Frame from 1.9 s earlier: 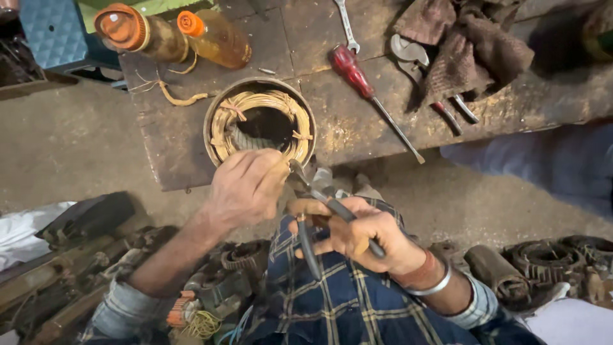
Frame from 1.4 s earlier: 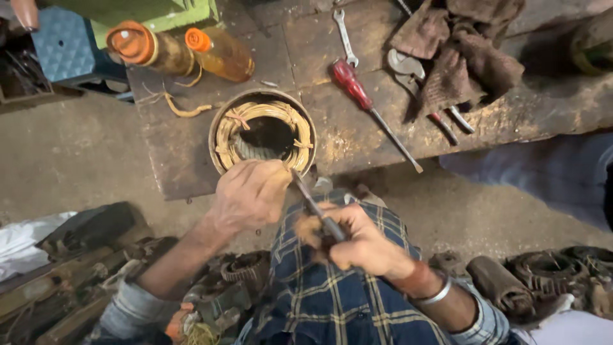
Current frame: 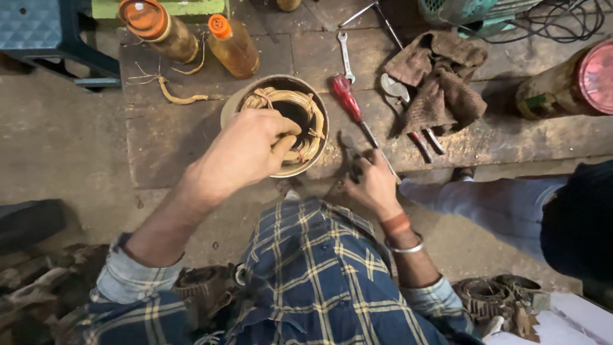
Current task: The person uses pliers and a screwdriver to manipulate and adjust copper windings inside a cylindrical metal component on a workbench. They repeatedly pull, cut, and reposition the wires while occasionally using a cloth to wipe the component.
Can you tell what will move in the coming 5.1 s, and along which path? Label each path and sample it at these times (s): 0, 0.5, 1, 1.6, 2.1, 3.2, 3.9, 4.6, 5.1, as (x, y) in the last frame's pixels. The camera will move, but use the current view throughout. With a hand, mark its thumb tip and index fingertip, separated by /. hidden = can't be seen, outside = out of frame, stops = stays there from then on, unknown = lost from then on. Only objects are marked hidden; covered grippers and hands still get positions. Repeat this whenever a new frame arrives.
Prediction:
dark-handled cutting pliers: (351, 158) (352, 149) (352, 149) (352, 149) (350, 157) (313, 202) (327, 211) (372, 187) (393, 169)
left hand: (294, 142)/(300, 132) (303, 141)/(297, 139) (301, 144)/(306, 140) (309, 165)/(302, 156) (310, 138)/(306, 135) (296, 185)/(303, 162) (291, 192)/(298, 185) (307, 150)/(307, 149) (295, 129)/(290, 121)
right hand: (342, 168)/(350, 149) (322, 186)/(306, 162) (317, 180)/(315, 164) (340, 167)/(345, 163) (340, 175)/(348, 151) (367, 251)/(298, 191) (355, 266)/(311, 232) (365, 193)/(371, 168) (372, 185)/(371, 164)

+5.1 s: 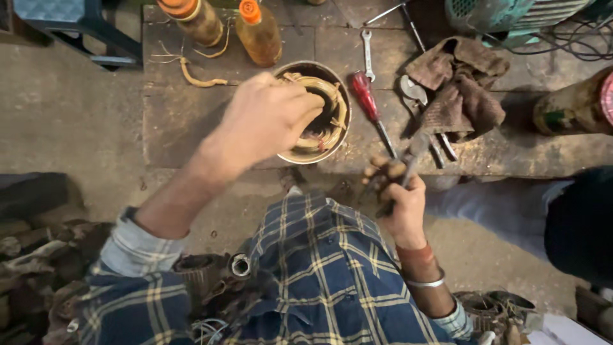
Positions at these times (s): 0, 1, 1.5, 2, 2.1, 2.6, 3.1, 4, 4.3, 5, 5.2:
cylindrical motor stator with copper windings: (303, 112) (309, 112) (302, 111) (294, 115) (294, 115) (299, 114) (301, 115) (293, 121) stops
dark-handled cutting pliers: (406, 171) (366, 183) (338, 131) (328, 123) (325, 123) (323, 136) (384, 103) (315, 111) (308, 119) (318, 124) (357, 96)
left hand: (315, 119)/(311, 111) (290, 140)/(291, 133) (285, 133)/(284, 126) (282, 131)/(285, 128) (283, 132)/(284, 128) (279, 129)/(278, 126) (275, 132)/(276, 125) (274, 145)/(272, 139) (271, 146)/(269, 140) (265, 144)/(261, 140) (269, 142)/(267, 137)
right hand: (384, 185)/(384, 164) (394, 212)/(365, 173) (385, 156)/(345, 121) (352, 152)/(341, 124) (353, 152)/(346, 125) (354, 148)/(359, 140) (419, 125)/(407, 110) (338, 138)/(328, 106) (344, 122)/(318, 86) (350, 126)/(360, 118) (381, 105)/(379, 95)

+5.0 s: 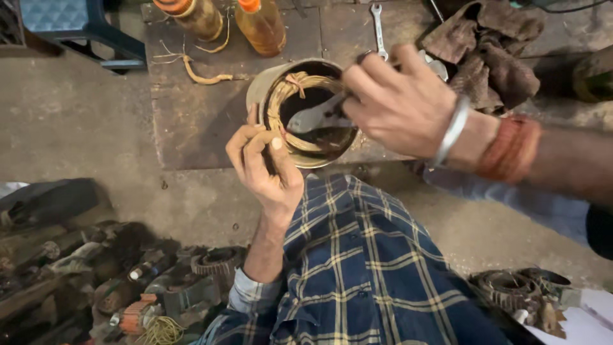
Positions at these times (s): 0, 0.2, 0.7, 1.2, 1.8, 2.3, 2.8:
dark-handled cutting pliers: (330, 112) (371, 77) (339, 109) (330, 112) (355, 126) (383, 187) (411, 149)
left hand: (276, 139)/(272, 135) (280, 137)/(277, 131) (288, 138)/(291, 130) (289, 140)/(291, 135) (284, 139)/(285, 130) (305, 139)/(291, 124) (289, 135)/(288, 122)
right hand: (366, 112)/(375, 102) (399, 85)/(395, 75) (368, 117)/(367, 90) (383, 100)/(367, 66) (391, 172)/(380, 164) (413, 253)/(367, 177) (408, 201)/(388, 157)

